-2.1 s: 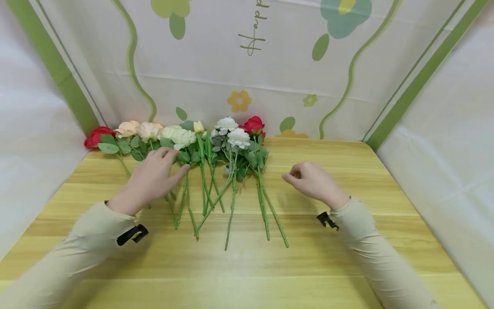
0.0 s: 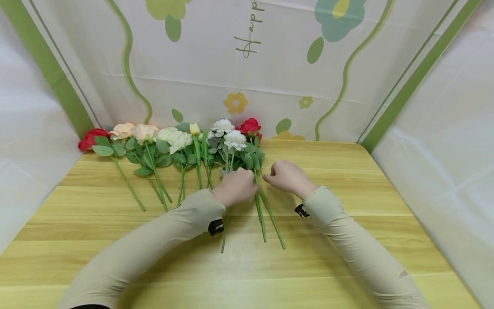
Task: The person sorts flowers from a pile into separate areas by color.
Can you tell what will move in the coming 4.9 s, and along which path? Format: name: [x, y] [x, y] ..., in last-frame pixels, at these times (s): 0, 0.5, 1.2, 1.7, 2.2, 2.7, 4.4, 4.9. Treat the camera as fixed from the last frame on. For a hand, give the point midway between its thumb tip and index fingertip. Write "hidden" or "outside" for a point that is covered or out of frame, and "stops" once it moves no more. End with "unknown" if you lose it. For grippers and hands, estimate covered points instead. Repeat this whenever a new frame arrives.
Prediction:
red rose: [255, 175] [255, 173] [261, 135] [280, 139] [309, 137] [348, 141] hidden [379, 177]
left hand: [253, 190] [251, 188] [268, 172] [279, 186] [243, 177] [218, 177] [219, 187] [251, 193]
right hand: [271, 181] [274, 178] [270, 154] [276, 167] [307, 160] [348, 160] unknown

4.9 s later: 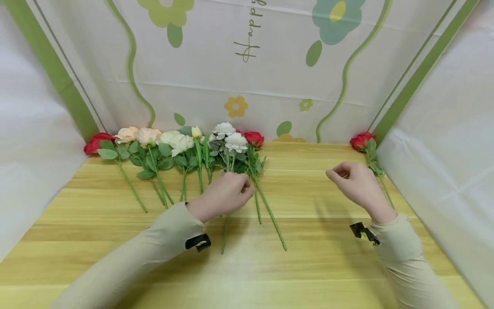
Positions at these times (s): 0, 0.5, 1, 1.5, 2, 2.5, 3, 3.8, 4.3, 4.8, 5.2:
red rose: [256, 185] [256, 185] [256, 184] [250, 183] [246, 170] [243, 140] [245, 133] [254, 122] [254, 120] [272, 114] [326, 121]
left hand: [250, 193] [254, 188] [257, 186] [250, 188] [249, 175] [248, 157] [252, 162] [260, 167] [262, 168] [256, 167] [235, 166]
right hand: [330, 173] [320, 180] [315, 185] [311, 188] [308, 189] [295, 186] [261, 181] [256, 189] [260, 188] [282, 172] [335, 160]

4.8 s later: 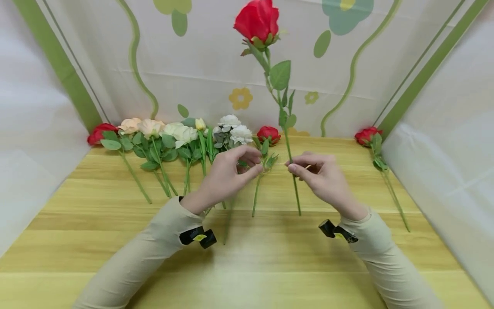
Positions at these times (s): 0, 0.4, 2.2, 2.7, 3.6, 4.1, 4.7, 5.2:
red rose: [281, 107] [335, 116] hidden [392, 169] stops
short red rose: [262, 169] [262, 169] [262, 169] [262, 169] [262, 169] [265, 168] [272, 149] [274, 136]
left hand: [262, 162] [240, 160] [243, 179] [247, 179] [262, 181] [267, 180] [263, 176] [275, 175]
right hand: [289, 167] [342, 156] unknown

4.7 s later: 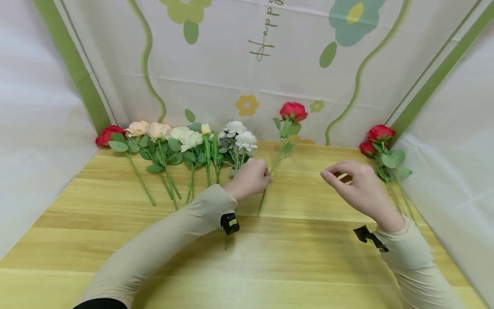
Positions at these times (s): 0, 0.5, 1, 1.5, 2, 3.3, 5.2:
short red rose: [278, 156] [280, 143] [280, 138] [286, 137] [284, 134] [289, 138] [398, 178]
left hand: [268, 182] [280, 181] [282, 182] [282, 192] [282, 195] [270, 186] [223, 186]
right hand: [323, 176] [304, 169] [280, 162] [282, 166] [279, 172] [293, 170] [410, 187]

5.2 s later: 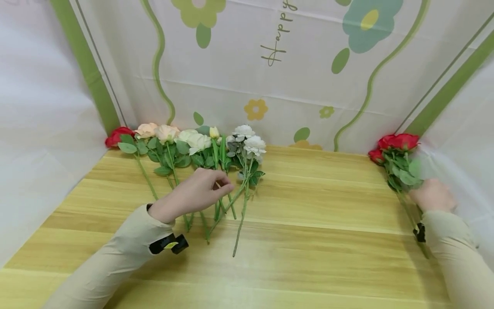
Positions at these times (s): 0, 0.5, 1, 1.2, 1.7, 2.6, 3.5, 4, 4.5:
white two-bloom flower: [244, 185] [244, 185] [244, 185] [244, 185] [245, 189] [250, 182] [252, 157] [275, 162] [282, 162]
left hand: [232, 190] [231, 189] [222, 206] [218, 215] [216, 223] [228, 215] [247, 197] [258, 217] [259, 224]
right hand: [423, 196] [391, 183] [327, 182] [318, 189] [314, 193] [309, 196] [291, 196] [277, 178] [273, 180]

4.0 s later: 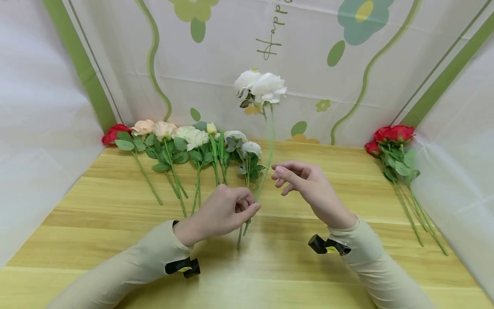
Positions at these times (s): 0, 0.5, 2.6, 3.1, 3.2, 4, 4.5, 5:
white two-bloom flower: [272, 153] [280, 155] [368, 169] [380, 179] [381, 180] [371, 176] stops
left hand: [257, 210] [258, 217] [247, 210] [243, 209] [242, 211] [234, 199] [249, 204] [253, 207]
right hand: [274, 171] [271, 173] [368, 182] [390, 189] [391, 189] [325, 180] [309, 188] [311, 189]

